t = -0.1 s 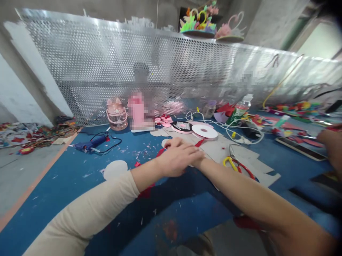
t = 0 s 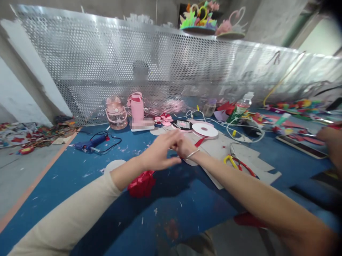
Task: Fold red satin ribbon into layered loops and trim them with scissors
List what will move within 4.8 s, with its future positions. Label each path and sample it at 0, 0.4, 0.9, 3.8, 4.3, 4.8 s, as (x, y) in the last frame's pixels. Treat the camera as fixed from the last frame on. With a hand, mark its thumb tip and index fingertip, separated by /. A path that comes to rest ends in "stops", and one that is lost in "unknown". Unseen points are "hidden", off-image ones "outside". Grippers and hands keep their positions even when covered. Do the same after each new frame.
red satin ribbon: (176, 147) (170, 152) (162, 155) (158, 151) (154, 151) (154, 151)
scissors with yellow and red handles: (236, 161) (236, 161) (236, 161) hidden hidden (172, 167)
left hand: (180, 160)/(186, 137) (165, 151)/(169, 153) (158, 165)/(167, 166) (148, 167)/(151, 155) (148, 168)/(152, 156) (148, 170)/(153, 155)
right hand: (169, 144)/(168, 140) (175, 140)/(169, 140) (170, 147)/(164, 146) unknown

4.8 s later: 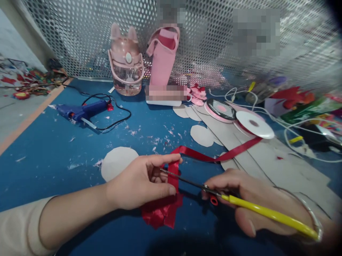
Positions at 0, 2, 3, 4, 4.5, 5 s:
red satin ribbon: (190, 153) (198, 153) (204, 169) (202, 153) (205, 159) (203, 153)
scissors with yellow and red handles: (227, 198) (237, 203) (232, 210) (255, 198) hidden hidden
left hand: (180, 193)/(183, 157) (180, 187)/(183, 159) (183, 206)/(187, 182) (174, 168)/(177, 169) (178, 178)/(181, 163) (180, 187)/(181, 163)
right hand: (242, 236)/(210, 199) outside/(219, 204) outside/(216, 217) (331, 244)/(226, 203) unknown

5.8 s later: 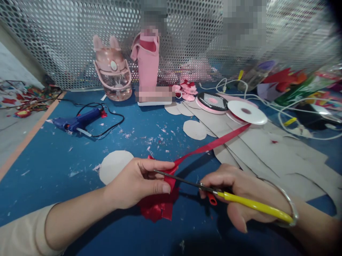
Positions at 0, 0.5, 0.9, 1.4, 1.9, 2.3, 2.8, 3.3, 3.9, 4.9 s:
red satin ribbon: (195, 151) (206, 156) (226, 164) (226, 178) (170, 143) (171, 169) (167, 170) (185, 160) (190, 168) (184, 152)
scissors with yellow and red handles: (222, 195) (279, 122) (262, 121) (255, 119) (251, 123) (268, 107) (265, 144) (219, 146) hidden (238, 181)
white spool of red ribbon: (246, 112) (246, 112) (243, 112) (248, 114) (244, 109) (249, 109) (257, 113) stops
left hand: (174, 190)/(176, 166) (168, 177)/(168, 171) (170, 187)/(165, 161) (128, 216)/(118, 176) (15, 165)/(4, 150) (84, 177)/(86, 159) (86, 175)/(85, 153) (187, 187)/(178, 180) (199, 192)/(182, 154) (171, 178)/(170, 154)
right hand: (241, 237)/(210, 202) (255, 121)/(254, 116) (254, 117)/(256, 112) (252, 118)/(253, 115) (248, 122)/(248, 116) (254, 108)/(262, 103) (244, 137)/(230, 130) (205, 144)/(205, 130) unknown

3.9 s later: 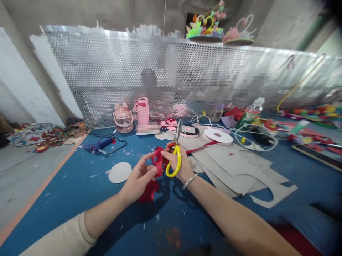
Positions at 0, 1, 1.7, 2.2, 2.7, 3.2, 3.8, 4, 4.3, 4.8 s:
scissors with yellow and red handles: hidden (189, 170) (179, 171) (178, 171) (175, 169) (174, 170) (174, 163) (177, 159) (179, 161) (180, 161)
left hand: (159, 166)/(157, 155) (152, 171)/(154, 160) (152, 172)/(154, 159) (152, 173)/(154, 160) (152, 169)/(153, 175) (151, 167)/(152, 174) (151, 169)/(152, 174) (148, 164)/(151, 167) (147, 161)/(148, 166) (147, 160)/(145, 165)

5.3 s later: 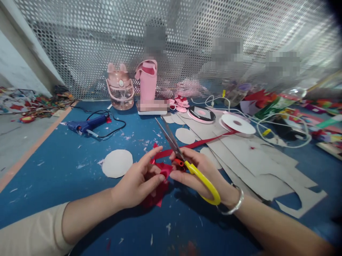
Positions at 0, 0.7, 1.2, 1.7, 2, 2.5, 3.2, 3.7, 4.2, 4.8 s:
red satin ribbon: (166, 160) (172, 165) (175, 173) (157, 172) (147, 162) (156, 170) (160, 171) (160, 168) (160, 173) (160, 171)
scissors with yellow and red handles: (187, 165) (198, 158) (227, 189) (203, 198) (192, 156) (190, 170) (186, 167) (187, 166) (195, 177) (187, 157)
left hand: (164, 175)/(161, 148) (166, 174)/(169, 165) (161, 166)/(154, 167) (153, 160)/(148, 167) (140, 147)/(137, 153) (148, 156)/(144, 157) (152, 158)/(147, 158) (148, 154)/(145, 150) (151, 158)/(145, 160) (144, 151)/(147, 150)
right hand: (169, 173)/(173, 161) (179, 166)/(181, 151) (225, 172)/(205, 182) (195, 187)/(188, 195) (186, 160)/(185, 161) (188, 189)/(184, 174) (171, 177)/(187, 174) (176, 176)/(186, 176) (200, 181)/(179, 180) (173, 160)/(180, 161)

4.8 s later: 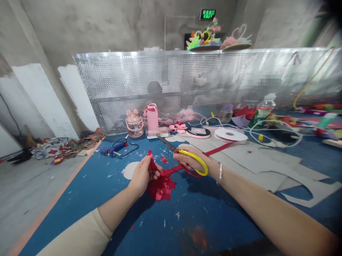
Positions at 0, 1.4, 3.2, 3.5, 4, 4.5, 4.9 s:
red satin ribbon: (167, 172) (182, 153) (164, 168) (166, 169) stops
scissors with yellow and red handles: (182, 154) (199, 138) (192, 165) (186, 164) (184, 163) (185, 162) (187, 161)
left hand: (153, 155)/(156, 158) (163, 173)/(162, 173) (158, 159)/(156, 164) (161, 161)/(158, 165) (162, 161)/(160, 167) (160, 161)/(158, 166) (156, 158)/(153, 156)
right hand: (172, 156)/(179, 160) (185, 141)/(190, 135) (190, 172)/(189, 169) (178, 166)/(185, 172) (172, 165)/(183, 170) (174, 166)/(190, 169) (179, 159)/(182, 171)

